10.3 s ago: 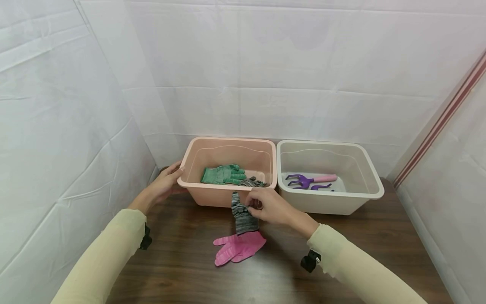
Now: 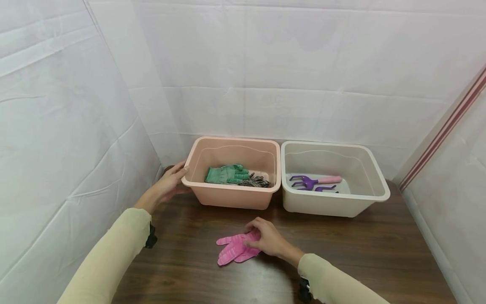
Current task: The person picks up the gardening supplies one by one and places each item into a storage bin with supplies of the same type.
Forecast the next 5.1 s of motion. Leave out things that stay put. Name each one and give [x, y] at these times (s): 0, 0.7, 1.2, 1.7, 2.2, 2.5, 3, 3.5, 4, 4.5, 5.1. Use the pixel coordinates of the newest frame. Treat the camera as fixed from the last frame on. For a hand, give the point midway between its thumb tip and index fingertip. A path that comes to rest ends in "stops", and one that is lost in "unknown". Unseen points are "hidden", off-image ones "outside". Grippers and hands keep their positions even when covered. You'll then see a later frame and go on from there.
pink gardening glove: [240, 247] [240, 247] [240, 246] [239, 244] [240, 243] [239, 244] [239, 245] [238, 244] [239, 237] [241, 227] [243, 219]
right hand: [240, 232] [238, 238] [240, 237] [241, 236] [242, 235] [242, 236] [241, 237] [242, 236] [244, 229] [246, 221] [248, 214]

